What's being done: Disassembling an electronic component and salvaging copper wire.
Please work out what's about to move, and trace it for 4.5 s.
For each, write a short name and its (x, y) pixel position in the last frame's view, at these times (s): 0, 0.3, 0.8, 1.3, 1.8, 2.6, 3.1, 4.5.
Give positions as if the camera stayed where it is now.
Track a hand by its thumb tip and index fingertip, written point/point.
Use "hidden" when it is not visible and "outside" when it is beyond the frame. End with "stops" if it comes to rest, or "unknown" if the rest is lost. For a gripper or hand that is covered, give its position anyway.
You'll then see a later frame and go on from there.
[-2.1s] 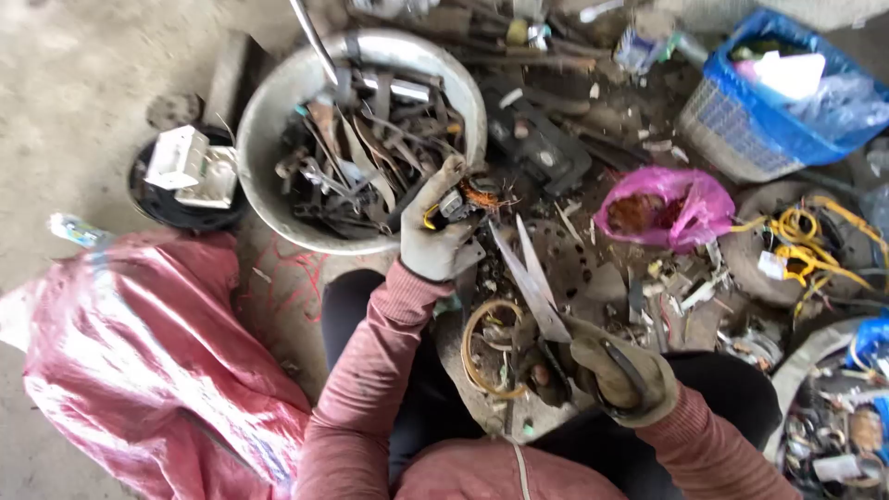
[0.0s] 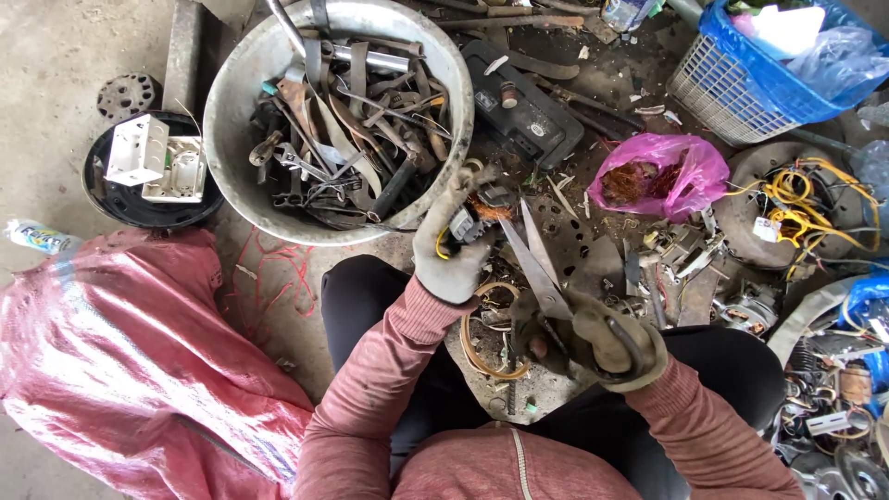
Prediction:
large metal scissors: (553, 303) (564, 300) (562, 314) (560, 295) (592, 283) hidden hidden hidden
small motor stator: (469, 219) (471, 222) (471, 240) (484, 238) (474, 228) (525, 255) (531, 261) (521, 239)
bundle of copper wire: (493, 210) (491, 214) (487, 236) (508, 234) (498, 223) (546, 264) hidden (560, 260)
left hand: (488, 234)/(467, 178) (490, 235)/(476, 183) (485, 251)/(475, 203) (488, 247)/(488, 192) (496, 242)/(493, 187) (521, 271)/(517, 191) (535, 290)/(539, 203) (510, 244)/(500, 169)
right hand: (580, 313)/(517, 305) (573, 311)/(537, 287) (595, 338)/(529, 311) (551, 317)/(539, 274) (614, 290)/(556, 281) (536, 290)/(558, 208) (555, 287)/(548, 233) (547, 269)/(556, 229)

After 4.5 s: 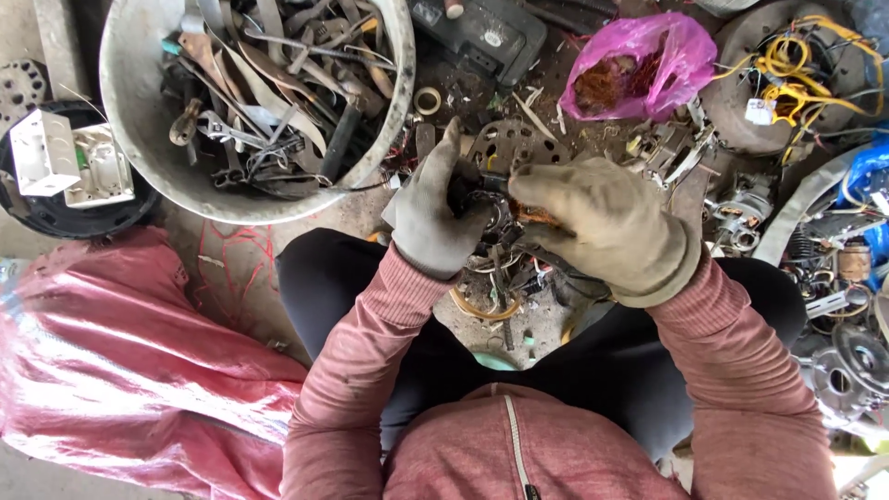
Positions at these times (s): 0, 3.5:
small motor stator: (486, 197) (327, 253)
bundle of copper wire: (533, 214) (324, 209)
left hand: (476, 202)/(448, 117) (379, 242)/(302, 211)
right hand: (521, 226)/(522, 182) (520, 158)/(483, 135)

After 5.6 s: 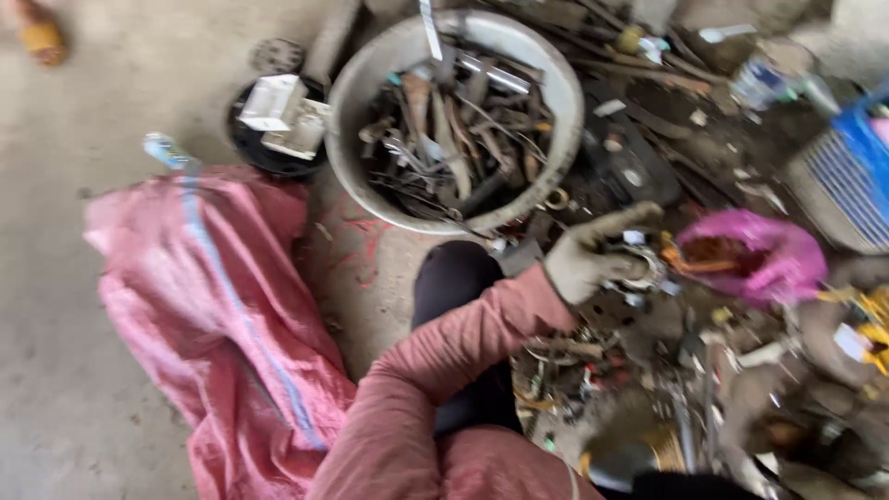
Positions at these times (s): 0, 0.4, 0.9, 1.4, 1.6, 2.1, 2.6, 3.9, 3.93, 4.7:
large metal scissors: hidden (673, 382) (673, 376) (658, 362) (637, 349) (660, 348) (666, 356) (657, 356) (657, 350) (677, 361)
small motor stator: (636, 264) (605, 242) (602, 240) (598, 236) (597, 235) (600, 232) (603, 232) (605, 233) (605, 230) (619, 242)
bundle of copper wire: (683, 258) (653, 252) (653, 251) (631, 241) (635, 233) (634, 235) (637, 235) (638, 235) (637, 232) (655, 244)
left hand: (636, 267)/(651, 207) (619, 267)/(628, 206) (602, 250)/(625, 205) (603, 252)/(617, 205) (604, 249)/(607, 194) (605, 250)/(612, 194) (608, 245)/(618, 194) (602, 249)/(607, 195) (603, 247)/(609, 193) (610, 248)/(629, 200)

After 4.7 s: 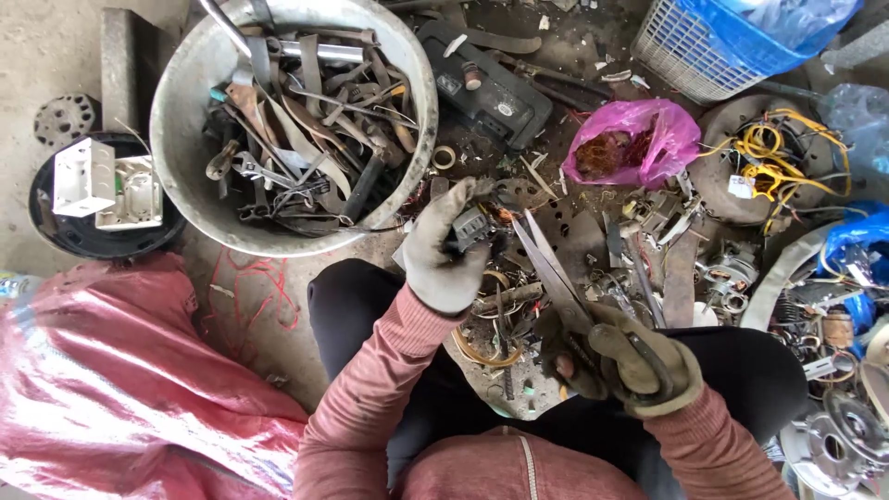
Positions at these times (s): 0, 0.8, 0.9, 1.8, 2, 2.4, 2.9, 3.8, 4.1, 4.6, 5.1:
large metal scissors: (574, 314) (548, 300) (542, 304) (527, 313) (528, 307) (569, 321) (556, 319) (544, 303) (550, 306) (547, 318) (542, 339)
small motor stator: (474, 226) (479, 217) (460, 210) (464, 219) (466, 219) (459, 211) (466, 223) (455, 211) (442, 209) (470, 202) (466, 222)
bundle of copper wire: (507, 215) (506, 199) (486, 197) (486, 202) (486, 202) (504, 194) (513, 197) (485, 186) (472, 181) (503, 172) (497, 191)
left hand: (473, 231)/(461, 185) (480, 235)/(482, 186) (463, 226)/(455, 174) (473, 231)/(449, 184) (471, 240)/(453, 187) (468, 225)/(444, 166) (468, 231)/(450, 181) (458, 224)/(441, 167) (445, 220)/(424, 157) (477, 217)/(456, 157) (469, 232)/(448, 172)
right hand: (587, 339)/(550, 319) (534, 311)/(547, 273) (541, 328)/(528, 291) (533, 336)/(535, 296) (526, 329)/(504, 303) (566, 346)/(538, 335) (569, 335)/(528, 326) (533, 307)/(541, 282) (560, 327)/(561, 293) (545, 327)/(544, 316) (533, 223)/(546, 172)

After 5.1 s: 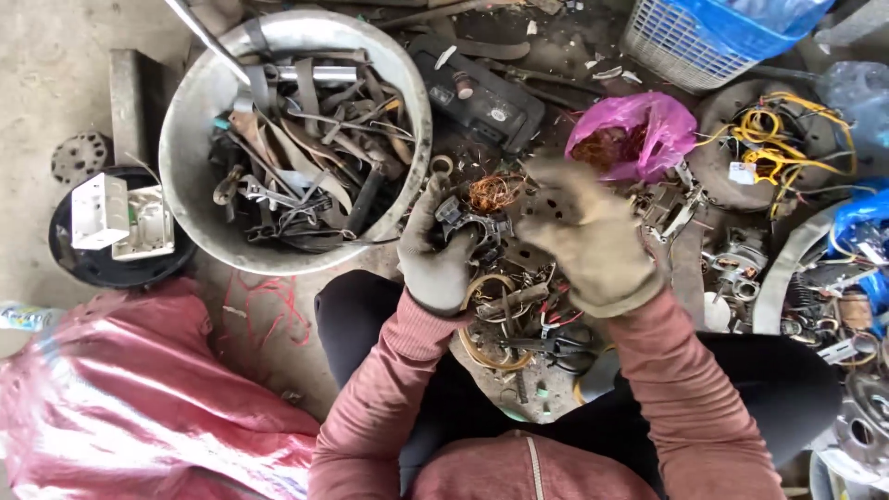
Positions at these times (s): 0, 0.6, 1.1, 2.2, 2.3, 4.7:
small motor stator: (464, 225) (470, 221) (495, 246) (493, 237) (498, 243) hidden
bundle of copper wire: (492, 193) (512, 192) (529, 228) (529, 226) (525, 192) hidden
left hand: (468, 235)/(444, 178) (472, 238)/(440, 184) (494, 257)/(496, 209) (484, 247)/(492, 202) (482, 254)/(495, 206) unknown
right hand: (526, 221)/(535, 171) (530, 204)/(527, 194) (532, 192)/(528, 195) (519, 241)/(529, 236) (519, 224)/(528, 224) (607, 230)/(602, 223)

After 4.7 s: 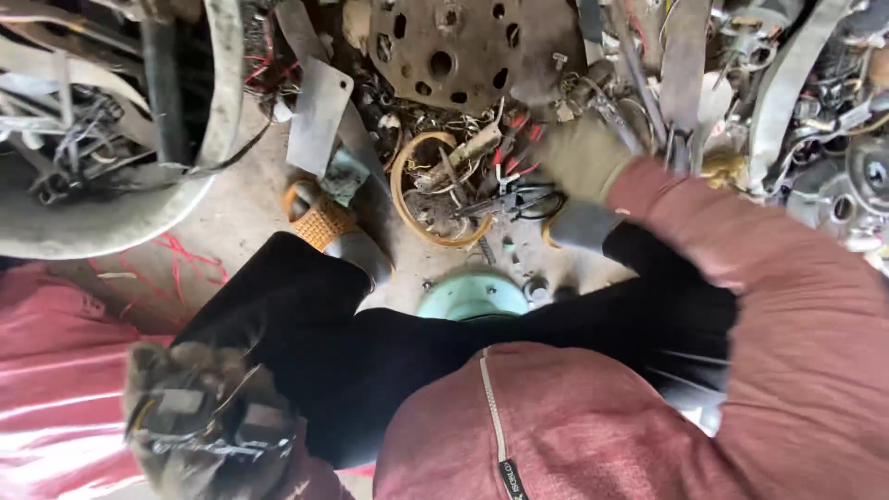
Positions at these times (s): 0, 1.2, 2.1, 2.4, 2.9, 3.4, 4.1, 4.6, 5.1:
large metal scissors: (514, 203) (567, 272) (564, 447) (589, 464) (506, 432) (517, 443) (447, 423) (482, 440) (494, 483)
small motor stator: hidden (279, 335) (418, 421) (335, 393) (257, 455) outside (320, 336) (256, 429) (237, 491)
right hand: (562, 153)/(555, 141) (554, 279)/(519, 224) (460, 441)/(449, 360) (482, 433)/(466, 348) (563, 489)/(505, 389) (582, 472)/(515, 415) (452, 441)/(413, 398) (505, 470)/(453, 411) outside/(463, 454)

